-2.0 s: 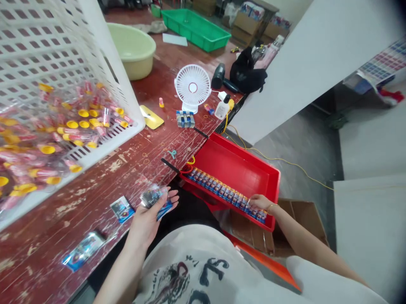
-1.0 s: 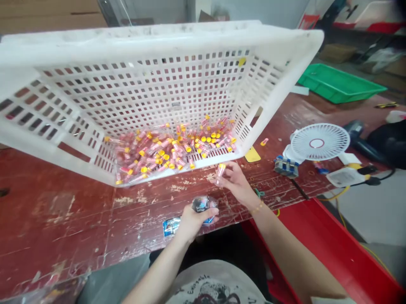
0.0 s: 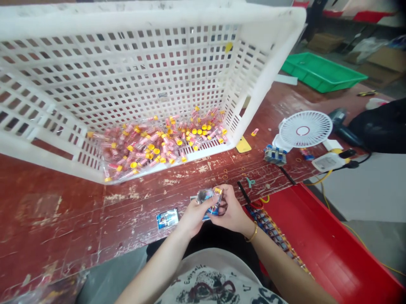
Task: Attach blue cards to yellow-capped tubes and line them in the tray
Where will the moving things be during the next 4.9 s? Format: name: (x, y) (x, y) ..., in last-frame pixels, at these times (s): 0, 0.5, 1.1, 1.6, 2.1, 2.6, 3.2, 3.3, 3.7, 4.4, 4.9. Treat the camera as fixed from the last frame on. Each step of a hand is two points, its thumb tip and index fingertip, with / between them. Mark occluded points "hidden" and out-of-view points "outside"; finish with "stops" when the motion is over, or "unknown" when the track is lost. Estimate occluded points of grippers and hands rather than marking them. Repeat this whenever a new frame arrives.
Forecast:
stack of blue cards: (206, 202) (212, 203) (227, 208) (220, 222) (201, 215) (187, 202) (199, 202) (200, 202) (207, 201) (228, 208) (222, 212)
yellow-capped tube: (216, 199) (223, 202) (283, 212) outside hidden hidden hidden hidden hidden hidden hidden
yellow-capped tube: hidden hidden hidden hidden hidden (193, 138) (211, 184) (209, 191) (218, 200) (370, 290) outside
left hand: (220, 196)/(221, 197) (227, 201)/(227, 198) (239, 204)/(239, 204) (234, 225)/(227, 219) (211, 209)/(211, 210) (198, 202)/(194, 202) (216, 199)/(213, 198) (214, 194)/(215, 194) (220, 199)/(221, 196) (242, 209)/(235, 204) (233, 211)/(230, 208)
right hand: (210, 216)/(216, 192) (216, 217)/(223, 193) (295, 211)/(292, 213) (340, 298)/outside (288, 221)/(287, 221) (193, 144)/(191, 136) (213, 187)/(217, 180) (210, 202)/(214, 187) (209, 215)/(219, 191) (358, 269)/(363, 279) outside

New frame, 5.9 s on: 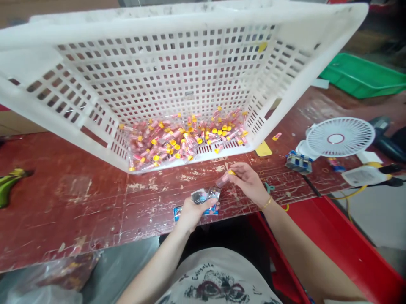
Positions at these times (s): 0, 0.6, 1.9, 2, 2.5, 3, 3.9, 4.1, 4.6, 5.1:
stack of blue cards: (206, 200) (210, 203) (231, 209) (237, 219) (251, 258) (220, 212) (208, 196) (207, 197) (211, 195) (218, 196)
yellow-capped tube: (225, 178) (229, 181) (251, 205) (290, 217) outside hidden hidden hidden hidden hidden
yellow-capped tube: hidden hidden hidden hidden hidden hidden (236, 170) (237, 175) (226, 192) (237, 196)
left hand: (218, 200)/(216, 200) (223, 203)/(220, 201) (245, 207)/(244, 206) (249, 216)/(251, 216) (260, 258)/(261, 262) (231, 214)/(228, 208) (220, 194)/(215, 192) (221, 196)/(214, 192) (226, 190)/(226, 190) (237, 197)/(235, 195)
right hand: (229, 175)/(230, 169) (232, 183)/(235, 182) (265, 203)/(265, 200) (305, 217)/(305, 217) outside (275, 210)/(272, 206) (236, 173)/(241, 168) (235, 179)/(238, 175) (223, 201)/(225, 186) (224, 209)/(235, 188)

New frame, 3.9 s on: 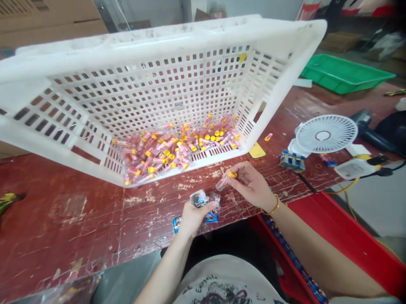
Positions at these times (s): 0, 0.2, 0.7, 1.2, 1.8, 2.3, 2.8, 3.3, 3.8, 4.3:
stack of blue cards: (204, 205) (204, 206) (207, 204) (213, 204) (237, 219) (256, 268) (258, 252) (224, 232) (185, 211) (187, 205)
yellow-capped tube: (226, 180) (227, 184) (219, 201) (231, 204) (275, 216) outside outside hidden hidden hidden
yellow-capped tube: hidden hidden hidden hidden hidden hidden hidden hidden (180, 149) (193, 168)
left hand: (216, 202)/(212, 200) (218, 204)/(210, 200) (221, 198)/(222, 198) (232, 205)/(231, 202) (249, 211)/(251, 214) (266, 270)/(264, 285) (275, 252)/(273, 256) (240, 227)/(238, 230) (196, 210)/(200, 209) (194, 201)/(196, 199)
right hand: (229, 181)/(233, 175) (228, 186)/(231, 182) (219, 210)/(220, 193) (221, 218)/(230, 195) (278, 208)/(277, 206) outside (367, 278)/(365, 270) (224, 220)/(211, 215) (179, 160)/(180, 154) (195, 167)/(197, 162)

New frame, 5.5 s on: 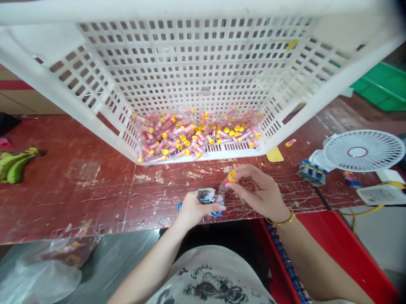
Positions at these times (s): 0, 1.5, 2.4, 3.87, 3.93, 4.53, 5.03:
stack of blue cards: (209, 200) (221, 196) (224, 199) (255, 219) (257, 219) (258, 217) (257, 216)
yellow-capped tube: (227, 182) (238, 200) (241, 202) (286, 206) (287, 206) hidden hidden
left hand: (226, 209)/(216, 204) (238, 199)/(235, 199) (241, 205)/(237, 203) (266, 219)/(258, 212) (269, 219)/(259, 211) (270, 217)/(259, 210) (272, 219)/(260, 211)
right hand: (233, 186)/(234, 181) (227, 215)/(240, 189) (231, 216)/(244, 195) unknown

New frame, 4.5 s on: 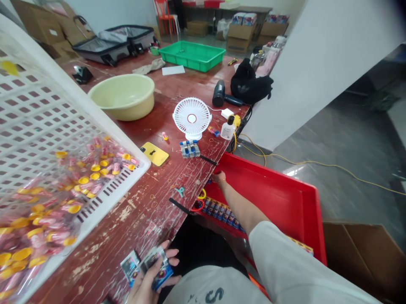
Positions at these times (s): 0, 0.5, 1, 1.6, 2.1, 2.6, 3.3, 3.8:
stack of blue cards: (157, 265) (153, 268) (103, 292) (99, 291) (119, 279) (122, 278) (118, 281) (118, 271)
yellow-capped tube: hidden hidden hidden (119, 214) (132, 230) (127, 240) (121, 257) (137, 259)
left hand: (162, 256)/(164, 245) (165, 256)/(163, 247) (109, 281)/(124, 270) (101, 281)/(113, 266) (125, 273)/(136, 261) (130, 269)/(140, 259) (133, 272)/(140, 265) (130, 264)/(144, 246)

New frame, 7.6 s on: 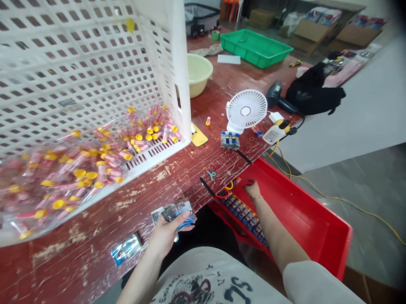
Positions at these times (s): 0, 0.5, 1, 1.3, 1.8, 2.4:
stack of blue cards: (177, 216) (170, 217) (166, 212) (149, 220) (130, 231) (147, 229)
yellow-capped tube: hidden hidden hidden hidden (144, 167) (150, 216)
left hand: (189, 213)/(189, 211) (181, 215)/(183, 213) (172, 207)/(178, 203) (154, 213)/(163, 211) (138, 220)/(147, 217) (153, 224)/(162, 216)

